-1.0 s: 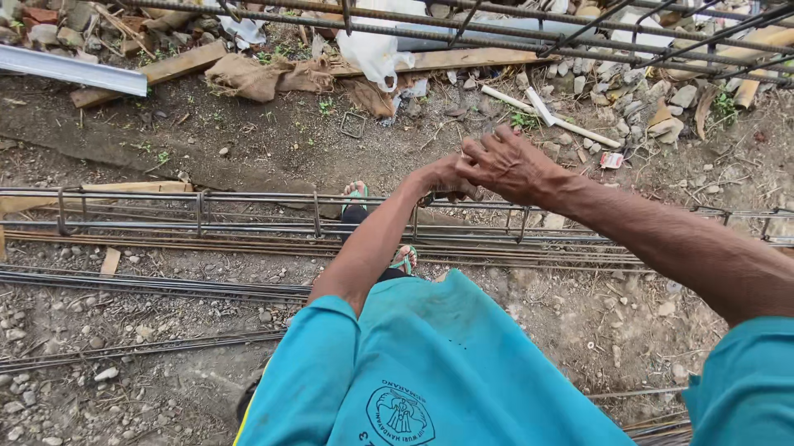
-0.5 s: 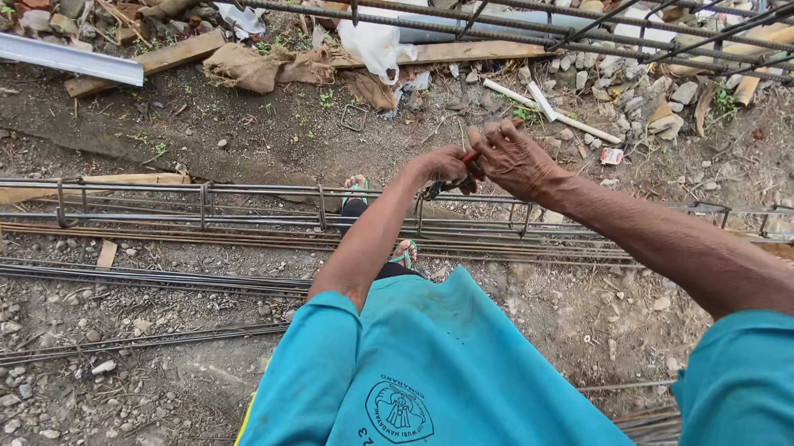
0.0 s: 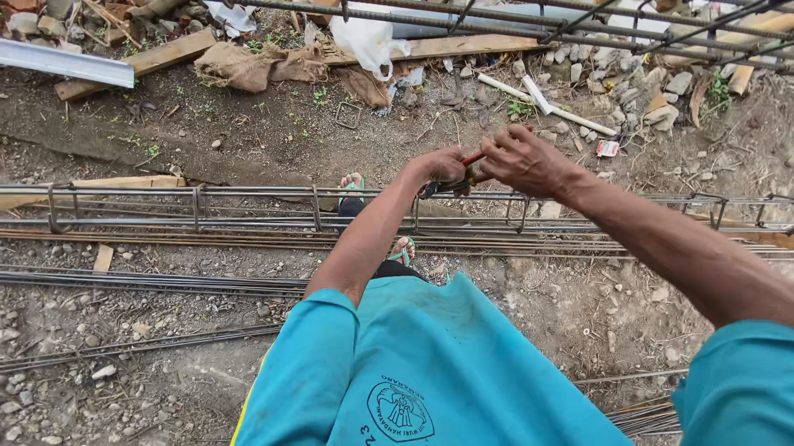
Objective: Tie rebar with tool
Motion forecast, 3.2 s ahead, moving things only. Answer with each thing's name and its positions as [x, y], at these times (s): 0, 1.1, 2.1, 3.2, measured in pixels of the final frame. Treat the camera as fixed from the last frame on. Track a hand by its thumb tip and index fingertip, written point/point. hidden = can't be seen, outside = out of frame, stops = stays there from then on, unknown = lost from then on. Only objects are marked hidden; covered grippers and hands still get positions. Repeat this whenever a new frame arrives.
red-handled pliers: [452, 175] [453, 175] hidden [434, 182]
left hand: [459, 179]/[474, 170] [487, 169]/[475, 169] [495, 166]/[493, 153] [478, 160]/[458, 144]
right hand: [498, 164]/[496, 162] [485, 167]/[506, 165] [497, 147]/[478, 137] [490, 161]/[447, 123]

